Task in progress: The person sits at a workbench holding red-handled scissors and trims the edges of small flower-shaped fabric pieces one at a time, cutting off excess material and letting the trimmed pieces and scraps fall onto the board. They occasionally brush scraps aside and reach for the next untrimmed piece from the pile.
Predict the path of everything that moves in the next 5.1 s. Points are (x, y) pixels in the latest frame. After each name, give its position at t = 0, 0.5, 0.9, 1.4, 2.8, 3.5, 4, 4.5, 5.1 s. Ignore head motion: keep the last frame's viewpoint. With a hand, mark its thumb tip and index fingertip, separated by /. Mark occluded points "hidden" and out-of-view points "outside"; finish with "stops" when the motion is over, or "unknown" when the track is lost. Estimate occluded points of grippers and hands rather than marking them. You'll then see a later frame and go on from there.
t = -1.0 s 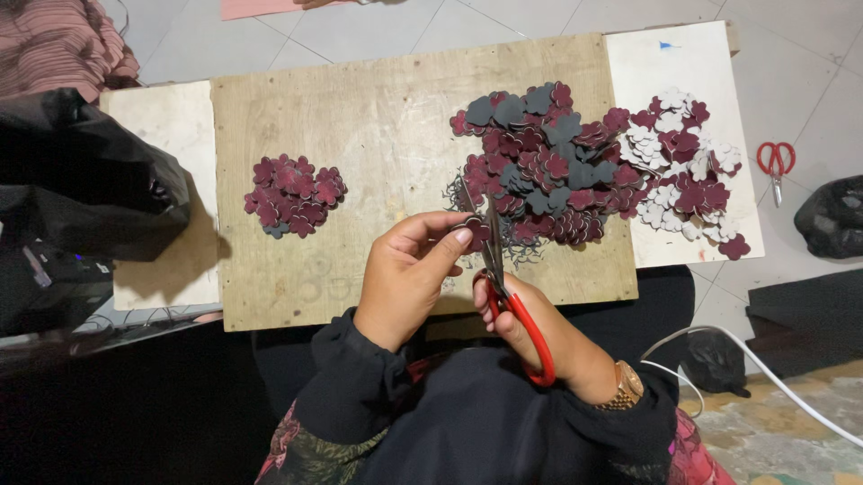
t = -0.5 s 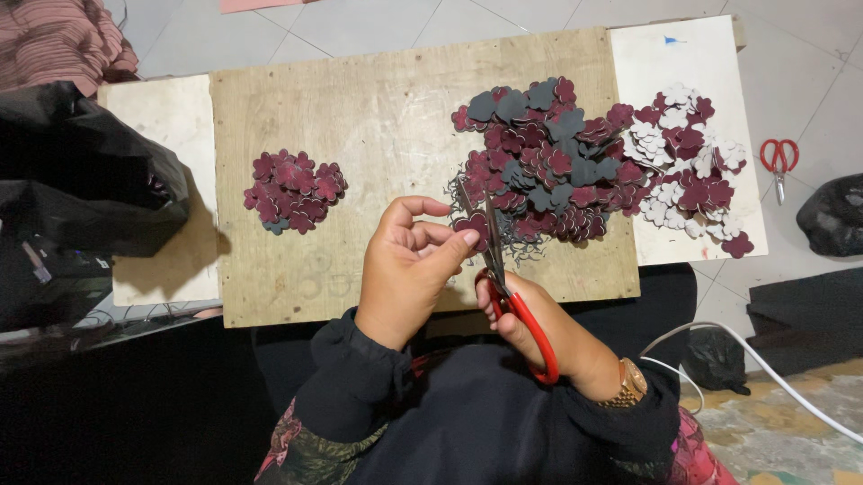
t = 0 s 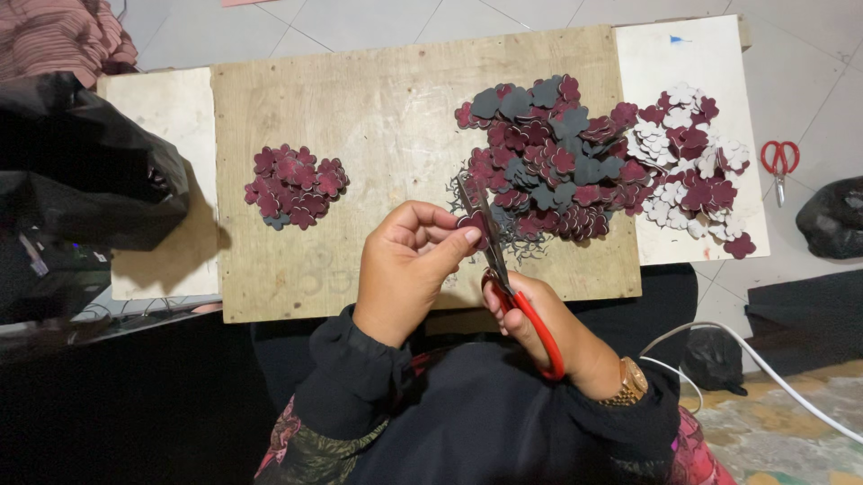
left hand: (468, 235)/(457, 226) (473, 239)/(465, 230) (481, 245)/(476, 231) (482, 237)/(480, 230) (470, 237)/(468, 231) stops
right hand: (510, 317)/(497, 315) (510, 325)/(486, 308) (518, 320)/(484, 307) (515, 321)/(487, 310) (498, 315)/(476, 305) (489, 314)/(472, 309) stops

